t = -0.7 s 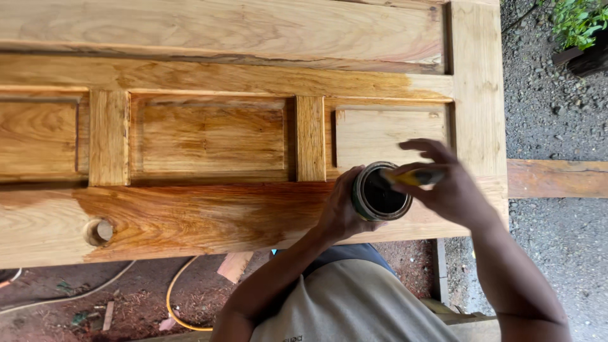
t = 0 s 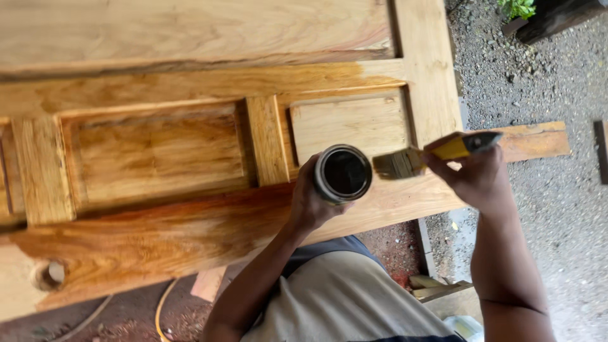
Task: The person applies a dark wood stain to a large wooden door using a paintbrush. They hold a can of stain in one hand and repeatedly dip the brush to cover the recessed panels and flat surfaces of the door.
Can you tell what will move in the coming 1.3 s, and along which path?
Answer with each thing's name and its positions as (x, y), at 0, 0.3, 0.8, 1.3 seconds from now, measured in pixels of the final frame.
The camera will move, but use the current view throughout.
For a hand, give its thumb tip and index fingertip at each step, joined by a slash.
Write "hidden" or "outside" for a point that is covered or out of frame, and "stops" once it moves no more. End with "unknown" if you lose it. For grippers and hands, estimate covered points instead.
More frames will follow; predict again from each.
open can of dark wood stain: (343, 174) (324, 176) (284, 189) (289, 195)
paintbrush with yellow and black handle: (437, 152) (422, 83) (384, 68) (429, 62)
left hand: (351, 202)/(317, 157) (344, 203)/(304, 161) (298, 213)/(266, 183) (316, 219)/(269, 185)
right hand: (425, 154)/(429, 150) (419, 81)/(425, 76) (386, 77)/(385, 66) (424, 58)/(421, 60)

